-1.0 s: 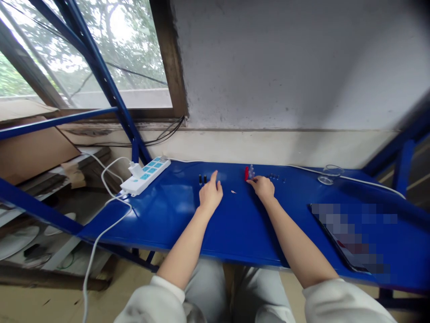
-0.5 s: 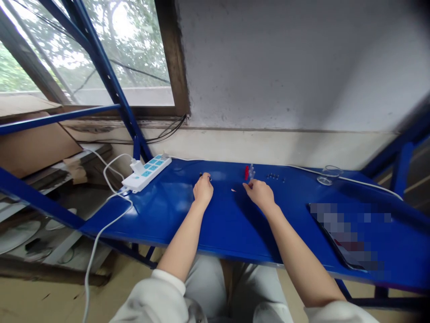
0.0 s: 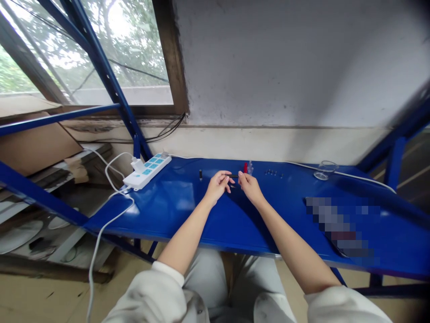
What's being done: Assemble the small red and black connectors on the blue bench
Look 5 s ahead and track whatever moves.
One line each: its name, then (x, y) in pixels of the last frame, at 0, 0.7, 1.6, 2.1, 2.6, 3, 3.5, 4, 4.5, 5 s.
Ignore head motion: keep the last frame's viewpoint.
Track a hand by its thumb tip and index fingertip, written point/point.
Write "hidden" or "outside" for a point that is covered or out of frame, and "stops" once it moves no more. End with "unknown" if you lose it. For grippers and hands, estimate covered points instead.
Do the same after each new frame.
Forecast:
small black connector: (227, 179) (231, 178) (228, 178) (228, 178) (223, 176) (231, 179) (243, 178) stops
left hand: (230, 177)/(231, 174) (227, 175)/(229, 181) (224, 172)/(225, 182) (225, 173)/(225, 182) (220, 170)/(221, 179) (230, 175)/(229, 181) (227, 178)/(229, 182) (231, 183)/(232, 186) (232, 183)/(233, 185) (210, 173)/(193, 164)
right hand: (241, 173)/(240, 184) (238, 174)/(239, 186) (235, 177)/(233, 173) (233, 179)/(233, 185) (236, 176)/(236, 181) (229, 184)/(230, 186) (242, 182)/(244, 184) (246, 180)/(248, 183) (244, 179)/(247, 182) (248, 179)/(252, 183)

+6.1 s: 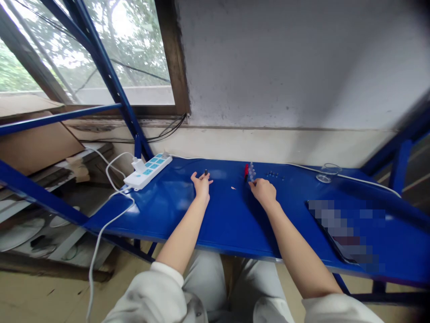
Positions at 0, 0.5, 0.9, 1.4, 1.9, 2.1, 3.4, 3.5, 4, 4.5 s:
small black connector: (206, 173) (218, 174) (227, 176) (227, 177) (227, 177) (228, 177) (226, 180) (226, 180) (225, 178) (223, 177)
clear plastic cap: hidden (222, 177) hidden hidden hidden hidden (230, 182) (230, 182) (231, 181) (247, 186)
left hand: (209, 175)/(196, 171) (216, 173)/(216, 172) (227, 177)/(226, 173) (226, 176)/(226, 174) (224, 175)/(225, 173) (227, 176)/(228, 173) (224, 173)/(224, 176) (225, 173)/(225, 176) (224, 173)/(224, 174) (228, 176)/(227, 178)
right hand: (251, 183)/(254, 186) (238, 179)/(238, 184) (237, 177)/(236, 187) (234, 180)/(234, 184) (235, 180)/(234, 180) (236, 181)/(235, 179) (232, 182)/(230, 181) (232, 182)/(230, 183) (233, 184)/(232, 184) (248, 193)/(248, 194)

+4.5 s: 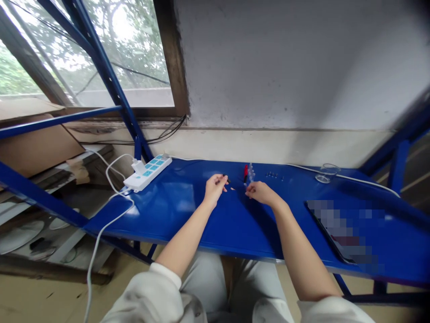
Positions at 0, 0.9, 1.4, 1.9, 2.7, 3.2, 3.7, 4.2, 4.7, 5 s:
small black connector: (222, 178) (244, 185) (248, 183) (240, 177) (236, 176) (237, 186) (234, 185) (229, 177) (229, 178) (234, 182)
clear plastic cap: (247, 187) hidden hidden (245, 186) (244, 188) (241, 183) (240, 182) (235, 185) (237, 185) hidden
left hand: (228, 177)/(226, 179) (246, 188)/(244, 187) (247, 188)/(250, 180) (241, 177)/(240, 176) (231, 176)/(236, 173) (236, 191)/(238, 184) (236, 192)/(236, 183) (235, 177)/(227, 175) (233, 176)/(235, 176) (237, 182)/(241, 178)
right hand: (248, 194)/(247, 195) (253, 188)/(254, 187) (254, 187)/(254, 187) (246, 187)/(247, 188) (245, 190)/(246, 190) (242, 191)/(244, 191) (241, 190)/(243, 191) (237, 192)/(239, 192) (240, 190)/(241, 191) (241, 188)/(243, 189)

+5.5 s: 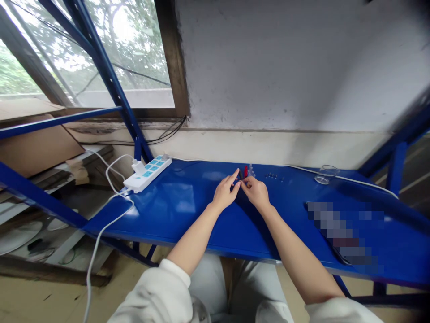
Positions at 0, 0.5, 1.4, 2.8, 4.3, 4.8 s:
small black connector: hidden hidden hidden (245, 180) (231, 180) (233, 182)
small black connector: (239, 178) (240, 176) (234, 180) (205, 176) stops
left hand: (238, 184)/(239, 169) (236, 182)/(240, 171) (239, 183)/(236, 184) (207, 180)/(203, 178) (232, 180)/(232, 179) (234, 183)/(234, 182)
right hand: (242, 182)/(243, 185) (241, 181)/(244, 184) (239, 185)/(239, 187) (258, 183)/(257, 184) (251, 184)/(253, 184) (251, 184)/(251, 186)

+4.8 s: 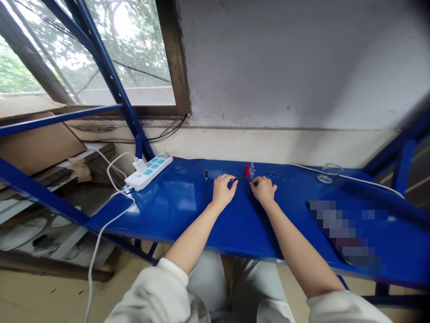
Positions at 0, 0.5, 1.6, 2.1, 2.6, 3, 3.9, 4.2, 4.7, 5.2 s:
small black connector: (234, 180) (233, 179) (239, 181) (239, 181) (239, 182) (240, 182) (211, 174) stops
clear plastic cap: (252, 181) (243, 180) (243, 181) (243, 181) hidden hidden hidden hidden hidden hidden
left hand: (236, 181)/(236, 181) (235, 180)/(235, 179) (239, 183)/(240, 180) (239, 183)/(240, 179) (238, 183)/(240, 180) (238, 179)/(238, 178) (211, 170)/(211, 171) stops
right hand: (252, 183)/(253, 184) (245, 185)/(246, 187) (244, 183)/(243, 181) (243, 182)/(242, 181) (243, 183)/(242, 184) (241, 183)/(241, 184) (242, 182)/(240, 179) (242, 181)/(240, 179) (252, 182)/(250, 181) (251, 184)/(250, 183)

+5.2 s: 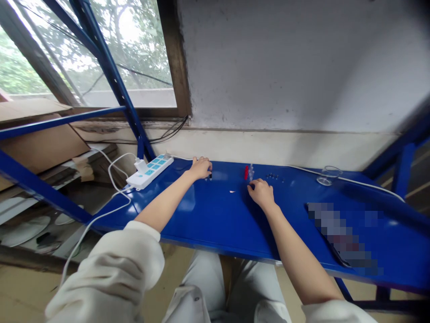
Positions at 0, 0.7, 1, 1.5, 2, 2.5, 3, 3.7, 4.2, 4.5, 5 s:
small red connector: (246, 174) (246, 174) (247, 172) (238, 174) (230, 176) (230, 177) (237, 178) (242, 177) (219, 173) stops
left hand: (210, 173)/(210, 171) (242, 182)/(247, 170) (245, 179)/(249, 172) (237, 177)/(238, 175) (229, 176)/(227, 176) (228, 177)/(227, 175) (235, 179)/(235, 177) (240, 177)/(242, 177) (218, 170)/(219, 172) (215, 170)/(217, 172) (215, 171)/(216, 173)
right hand: (250, 186)/(249, 185) (245, 187)/(247, 180) (245, 187)/(248, 180) (244, 185)/(248, 179) (243, 181)/(241, 182) (248, 177)/(246, 176) (247, 178)/(245, 174) (246, 186)/(243, 173) (243, 188)/(239, 176) stops

